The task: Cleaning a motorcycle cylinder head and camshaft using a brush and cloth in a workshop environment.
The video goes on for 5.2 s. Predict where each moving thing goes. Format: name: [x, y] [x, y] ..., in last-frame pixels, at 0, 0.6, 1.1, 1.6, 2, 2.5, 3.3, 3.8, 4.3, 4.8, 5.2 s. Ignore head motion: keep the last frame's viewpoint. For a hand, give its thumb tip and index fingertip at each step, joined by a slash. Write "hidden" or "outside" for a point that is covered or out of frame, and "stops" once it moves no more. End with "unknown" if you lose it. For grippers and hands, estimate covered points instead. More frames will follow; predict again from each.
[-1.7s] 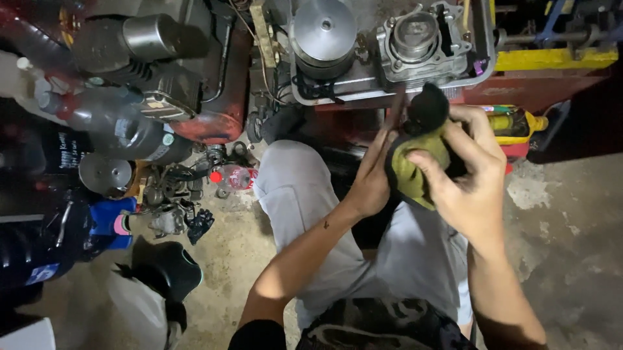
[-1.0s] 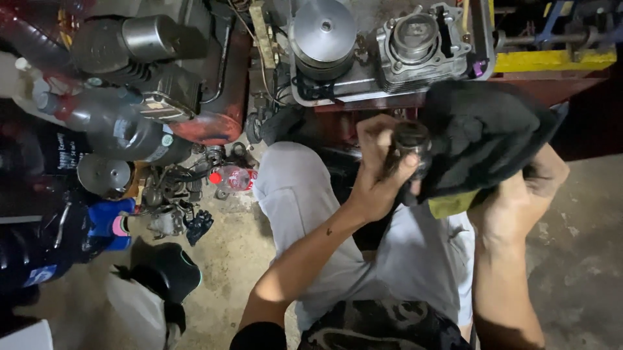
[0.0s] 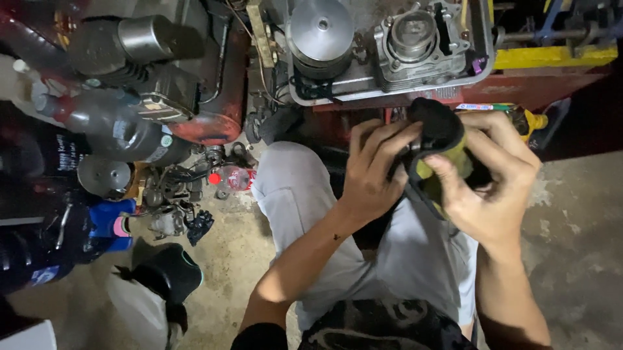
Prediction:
steel camshaft: [411, 148] [421, 140] [418, 143] [422, 154] [412, 142] [414, 145] [412, 144] [395, 134] [420, 158] [387, 134] [394, 135]
yellow and black cloth: [441, 156] [453, 150] [458, 133] [452, 168] [463, 147] [444, 150] [494, 138] [423, 161] [461, 159] [418, 163] [419, 161]
left hand: [411, 158]/[417, 130] [429, 161]/[425, 124] [409, 152]/[408, 132] [427, 170]/[420, 136] [405, 152]/[401, 126] [417, 156]/[417, 132] [391, 140]/[402, 122] [388, 139]/[396, 121] [407, 160]/[416, 137] [382, 135]/[394, 124] [386, 127]/[402, 117]
right hand: [423, 157]/[443, 126] [440, 153]/[451, 123] [427, 169]/[450, 130] [469, 136]/[471, 169] [461, 159]/[467, 133] [458, 128]/[456, 132] [537, 130]/[524, 162] [416, 155]/[434, 133] [489, 130]/[468, 144] [421, 156]/[434, 143] [413, 154]/[429, 140]

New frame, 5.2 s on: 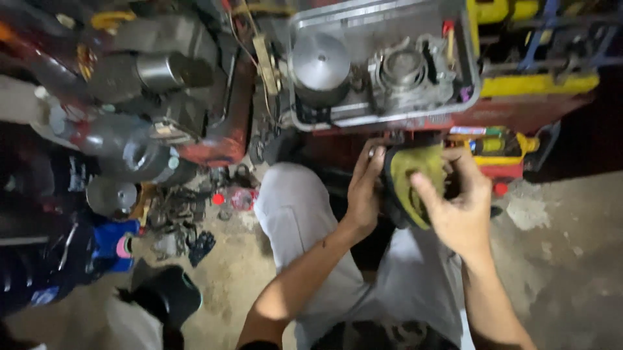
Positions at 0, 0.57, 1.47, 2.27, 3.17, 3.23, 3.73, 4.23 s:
steel camshaft: [390, 158] [398, 159] [390, 157] [357, 154] [362, 169] stops
yellow and black cloth: [414, 182] [425, 186] [424, 163] [475, 183] [446, 85] [444, 79] [434, 44] [399, 36]
left hand: [382, 150]/[397, 141] [397, 161]/[404, 138] [365, 147]/[376, 136] [338, 147]/[348, 140] [350, 135]/[375, 160] stops
right hand: [408, 176]/[423, 162] [441, 148]/[445, 200] [431, 185]/[431, 164] [520, 159]/[504, 150] unknown

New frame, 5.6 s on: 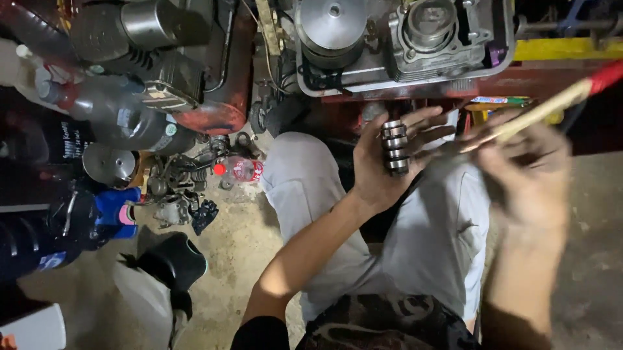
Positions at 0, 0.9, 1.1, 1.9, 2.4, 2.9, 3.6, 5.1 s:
wooden paintbrush with red tip: [531, 117] [526, 132] [519, 127] [513, 127] [522, 126] [503, 133] [516, 125] [515, 145]
left hand: [382, 117]/[436, 109] [389, 114]/[409, 113] [395, 119]/[424, 103] [376, 127]/[406, 109] [367, 124]/[413, 119] [384, 133]/[410, 104] [386, 130]/[406, 99] [395, 124]/[410, 122]
right hand: [478, 157]/[495, 118] [464, 124]/[520, 116] [451, 125]/[483, 112] [451, 139]/[485, 125] [468, 119]/[527, 107] [443, 146]/[498, 123] [464, 126]/[537, 113] [457, 143]/[517, 129]

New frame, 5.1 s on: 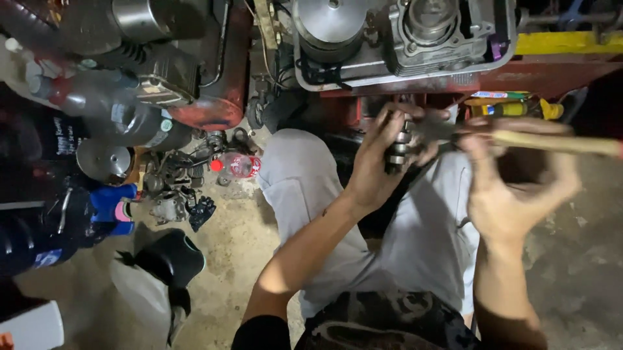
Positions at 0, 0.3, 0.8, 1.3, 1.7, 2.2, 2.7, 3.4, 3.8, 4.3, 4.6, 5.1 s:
steel camshaft: [399, 143] [400, 139] [400, 141] [403, 140] [397, 128] [420, 119] [420, 121] stops
wooden paintbrush with red tip: [526, 140] [522, 143] [509, 147] [534, 143] [443, 131] [480, 137] [505, 114] [499, 116] [496, 112] [497, 120] [536, 115] [523, 118]
left hand: [398, 118]/[415, 116] [393, 112]/[434, 105] [404, 125]/[436, 104] [398, 120]/[433, 100] [382, 110]/[391, 91] [416, 127]/[414, 84] [419, 134]/[406, 98] [425, 143]/[404, 102] [424, 144]/[404, 102] [425, 143]/[404, 105] [421, 139]/[402, 101] [421, 137]/[407, 100]
right hand: [464, 137]/[528, 122] [454, 140]/[524, 129] [434, 163]/[464, 140] [488, 143]/[562, 117] [389, 162]/[410, 152] [423, 141]/[449, 167] [432, 151]/[455, 115] [449, 133]/[450, 117] [448, 137]/[447, 115] [445, 135]/[452, 116] [446, 146]/[479, 105] [440, 147]/[474, 118]

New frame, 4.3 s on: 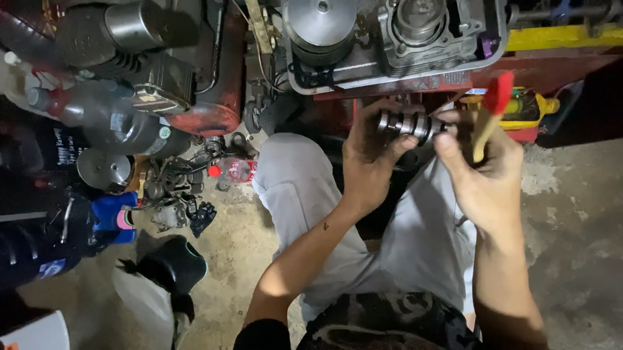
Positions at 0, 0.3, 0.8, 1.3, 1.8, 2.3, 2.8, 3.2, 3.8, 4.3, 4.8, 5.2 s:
steel camshaft: [415, 124] [413, 125] [415, 125] [426, 132] [435, 133] [434, 134] [443, 135] [438, 135] [443, 138] [437, 141] [437, 128] [397, 127]
wooden paintbrush with red tip: [488, 122] [525, 117] [512, 120] [492, 118] [507, 132] [506, 136] [518, 133] [515, 138] [517, 137] [507, 144] [510, 141] [483, 158]
left hand: [417, 145]/[396, 108] [413, 142]/[394, 104] [413, 140]/[399, 103] [432, 156]/[416, 120] [437, 152]/[420, 117] [435, 152]/[419, 116] [424, 149]/[420, 115] [427, 145]/[417, 114] [425, 149]/[425, 124] [422, 151]/[416, 121] [418, 144]/[424, 153] [382, 119]/[413, 103]
right hand: [437, 137]/[444, 119] [438, 148]/[469, 108] [432, 150]/[465, 121] [441, 146]/[439, 118] [437, 141]/[448, 116] [434, 143]/[452, 117] [444, 143]/[457, 119] [436, 144]/[455, 117] [436, 147]/[452, 124] [427, 152]/[446, 125] [423, 142]/[453, 111] [453, 161]/[473, 118]

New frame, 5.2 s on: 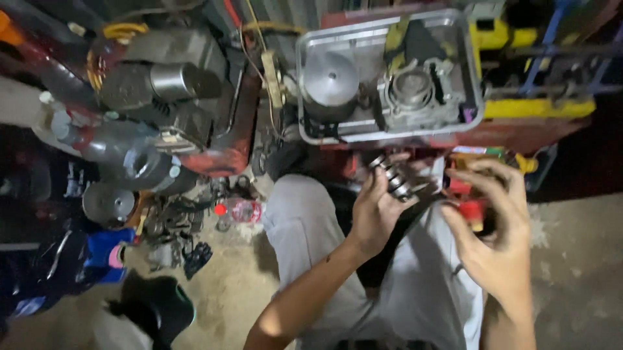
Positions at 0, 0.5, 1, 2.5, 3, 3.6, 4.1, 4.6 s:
steel camshaft: [391, 178] [397, 191] [420, 152] [394, 180] [392, 184] [384, 177] [394, 178] [409, 149]
wooden paintbrush with red tip: [465, 208] [488, 185] [602, 168] [502, 180] [517, 145] [470, 118] [455, 133] [455, 133]
left hand: [378, 171]/[405, 158] [378, 156]/[421, 153] [407, 125]/[454, 115] [385, 153]/[425, 134] [377, 158]/[421, 144] [371, 153]/[403, 162] [382, 152]/[424, 166] [399, 113]/[440, 135]
right hand: [440, 209]/[454, 174] [429, 181]/[424, 194] [525, 144]/[518, 153] [488, 174]/[489, 180] [549, 149]/[536, 153] [462, 120]/[459, 95] [494, 151]/[460, 104] [448, 58]/[448, 48]

